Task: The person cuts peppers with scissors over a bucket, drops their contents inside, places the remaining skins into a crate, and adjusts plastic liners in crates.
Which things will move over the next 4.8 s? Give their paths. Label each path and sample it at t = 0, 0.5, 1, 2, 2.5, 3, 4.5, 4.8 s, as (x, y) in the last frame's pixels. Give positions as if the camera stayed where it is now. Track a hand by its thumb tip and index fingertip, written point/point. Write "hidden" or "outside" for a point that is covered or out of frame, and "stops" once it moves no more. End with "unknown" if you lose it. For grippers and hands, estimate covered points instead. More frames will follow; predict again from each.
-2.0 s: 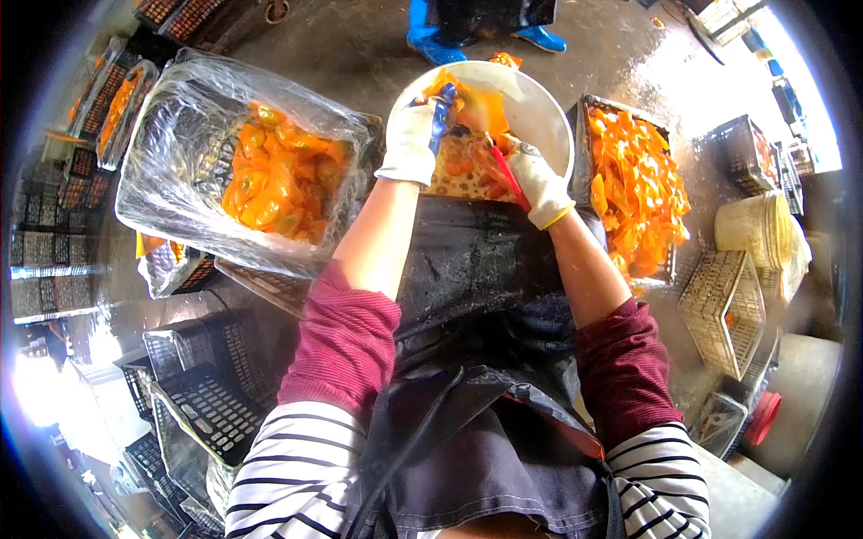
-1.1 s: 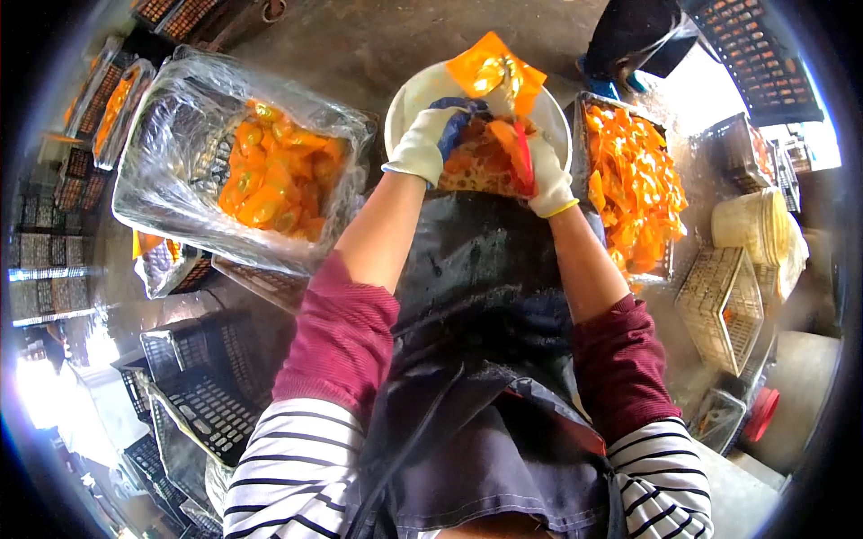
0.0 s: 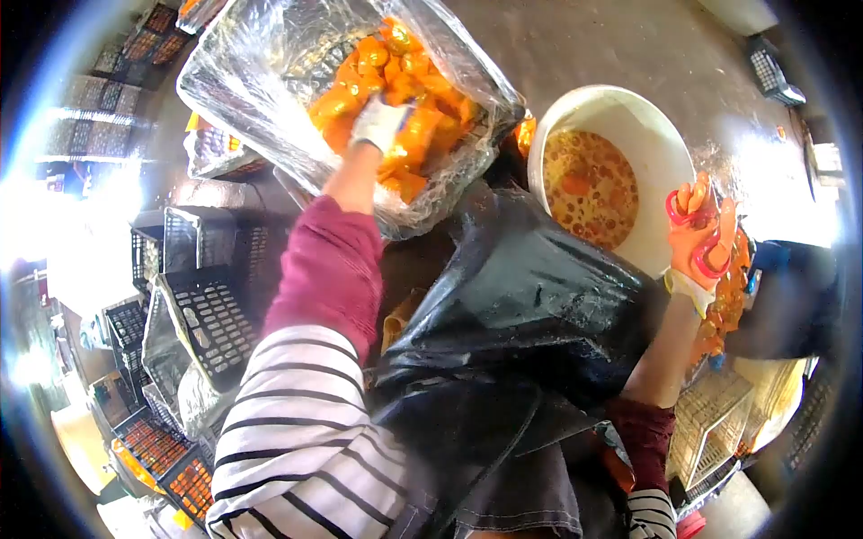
red-handled scissors: (701, 232) (694, 246) (670, 234) (630, 224) (639, 226) (647, 228) (677, 226) (685, 233)
orange plastic pouch: hidden (391, 97) (646, 178) (609, 122) (632, 149) (639, 150) (660, 150) (674, 154)
left hand: (417, 107)/(388, 102) (379, 107)/(386, 100) (643, 176)/(649, 156) (590, 81)/(597, 90) (624, 105)/(624, 115) (639, 133)/(638, 123) (658, 152)/(653, 129) (659, 147)/(656, 134)
right hand: (730, 198)/(711, 192) (722, 223)/(703, 204) (653, 233)/(652, 211) (622, 206)/(616, 192) (629, 212)/(620, 201) (638, 212)/(627, 208) (659, 235)/(653, 204) (658, 258)/(660, 219)

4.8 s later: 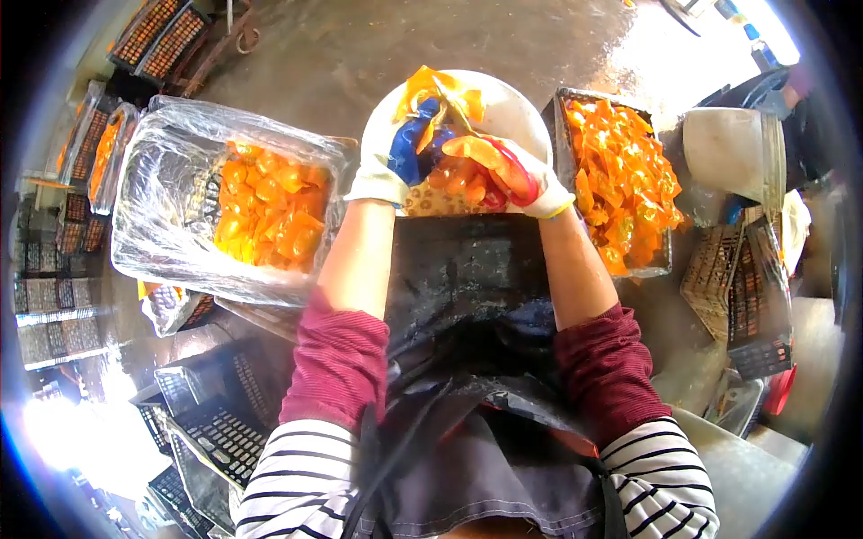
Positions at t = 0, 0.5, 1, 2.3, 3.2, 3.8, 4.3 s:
red-handled scissors: (488, 148) (569, 151) (536, 143) (509, 151) (509, 149) (483, 164) (478, 157)
orange plastic pouch: hidden hidden hidden hidden (236, 216) (388, 106) (414, 92)
left hand: (432, 102)/(435, 93) (337, 142)/(348, 134) (299, 223)/(285, 228) (326, 225)/(310, 216) (242, 217)/(246, 200) (385, 85)/(401, 95) (415, 111)/(425, 111)
right hand: (479, 186)/(455, 155) (607, 124)/(579, 118) (551, 103)/(515, 98) (507, 120)/(485, 107) (497, 142)/(476, 138) (460, 166)/(453, 151) (471, 162)/(461, 156)

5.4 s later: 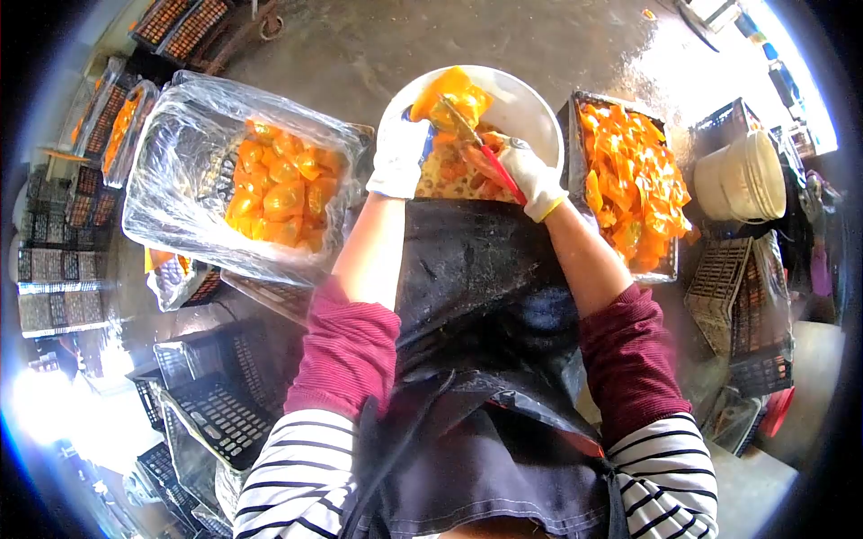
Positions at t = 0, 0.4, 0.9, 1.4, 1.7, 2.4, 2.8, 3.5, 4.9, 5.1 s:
red-handled scissors: (485, 152) (483, 148) (487, 151) (567, 140) (563, 138) (533, 140) (537, 146) (488, 161) (491, 154) (491, 154)
orange plastic pouch: hidden hidden hidden hidden hidden (303, 203) (290, 164) (426, 111) (448, 105) (449, 104)
left hand: (438, 119)/(431, 92) (438, 96)/(439, 91) (444, 103)/(438, 93) (351, 139)/(357, 126) (259, 177)/(259, 178) (306, 191)/(314, 190) (292, 151)/(302, 142) (419, 81)/(437, 85) (461, 109)/(446, 97) (467, 116)/(447, 102)
right hand: (470, 152)/(466, 151) (463, 153)/(463, 152) (474, 153)/(470, 148) (583, 109)/(556, 99) (586, 105)/(545, 98) (559, 111)/(528, 98) (535, 117)/(506, 112) (475, 169)/(466, 158) (471, 152)/(474, 150) (470, 155)/(473, 153)

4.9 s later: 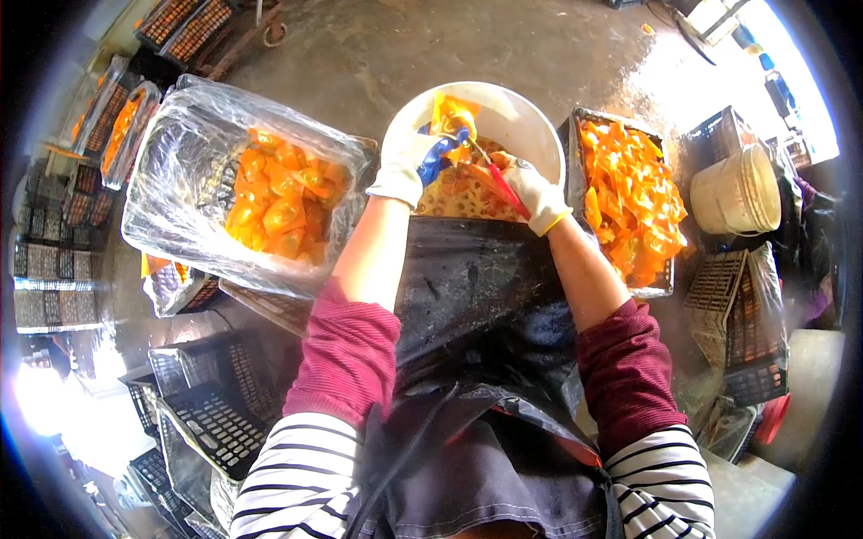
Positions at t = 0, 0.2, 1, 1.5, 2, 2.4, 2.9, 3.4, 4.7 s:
red-handled scissors: (495, 172) (494, 172) (504, 161) (500, 168) (500, 166) (539, 160) (549, 153) (530, 164) (531, 176)
orange plastic pouch: (454, 123) (456, 121) (465, 118) (459, 118) (470, 115) (528, 86) hidden hidden hidden
left hand: (467, 128)/(453, 114) (473, 135)/(452, 119) (459, 121)/(456, 99) (440, 115)/(444, 105) (462, 138)/(440, 117) (330, 159)/(336, 146) (302, 212)/(275, 182) (311, 210)/(303, 201) (282, 150)/(301, 144)
right hand: (476, 170)/(479, 167) (474, 172)/(477, 170) (488, 161)/(483, 165) (485, 165)/(480, 166) (491, 161)/(491, 153) (539, 139)/(531, 129) (573, 116)/(534, 116) (535, 125)/(503, 122) (517, 152)/(499, 148)

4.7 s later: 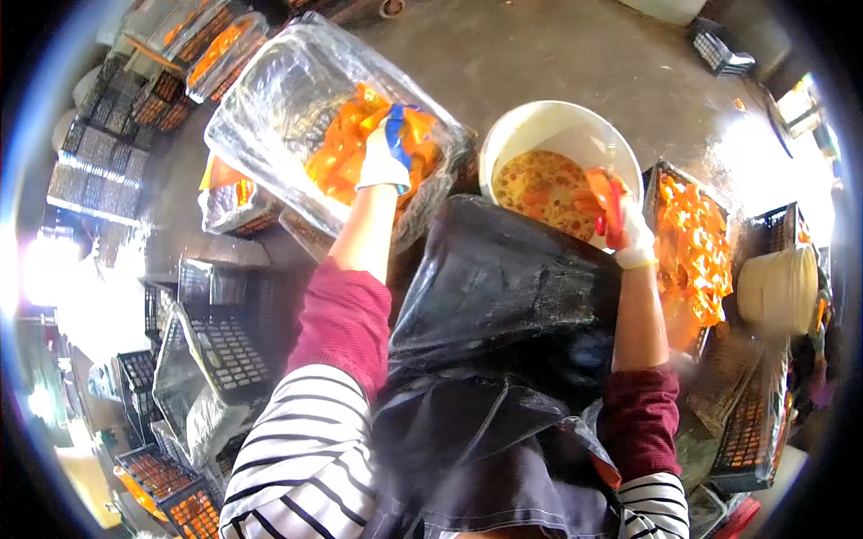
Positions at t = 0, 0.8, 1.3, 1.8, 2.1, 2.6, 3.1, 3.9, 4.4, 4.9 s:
red-handled scissors: (614, 206) (584, 186) (583, 192) (582, 193) (586, 190) (590, 190) (631, 190) (688, 254) (668, 263) (583, 189)
orange plastic pouch: (402, 131) (553, 125) (564, 130) (562, 145) (567, 133) (573, 139) (642, 126) hidden hidden hidden
left hand: (395, 109)/(413, 110) (544, 104)/(549, 109) (556, 135)/(551, 115) (549, 153)/(543, 147) (558, 132)/(553, 121) (568, 146)/(565, 134) (542, 138)/(548, 126) (514, 149)/(527, 147) (542, 154)/(554, 144) (589, 154)/(597, 155)
right hand: (608, 180)/(592, 172) (576, 184)/(570, 184) (572, 183)/(569, 173) (574, 191)/(573, 184) (570, 185)/(568, 183) (584, 186)/(582, 179) (631, 171)/(635, 160) (672, 237)/(675, 231) (691, 245)/(674, 228) (637, 208)/(633, 196)

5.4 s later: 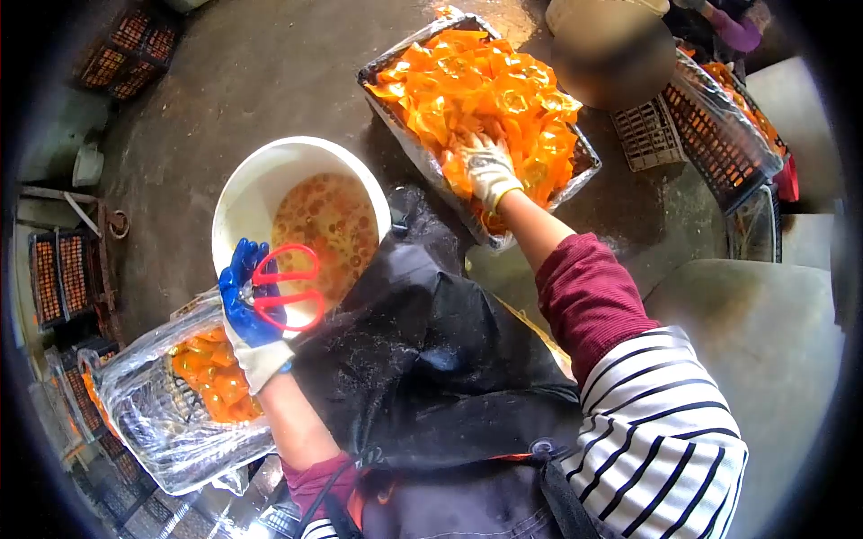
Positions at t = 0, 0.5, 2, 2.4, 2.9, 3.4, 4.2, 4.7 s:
red-handled scissors: (274, 287) (277, 290) (286, 288) (290, 285) (291, 289) stops
left hand: (225, 272)/(244, 245) (235, 272)/(250, 248) (243, 266)/(263, 245) (255, 258)/(273, 240) (255, 264)/(271, 243) (260, 257)/(278, 238) stops
right hand: (449, 156)/(453, 137) (524, 164)/(531, 148) (586, 216)/(570, 215) (552, 207)/(544, 207) (587, 206)/(571, 206) (584, 195)/(573, 193) (585, 194)/(568, 185) (596, 159)/(589, 159)

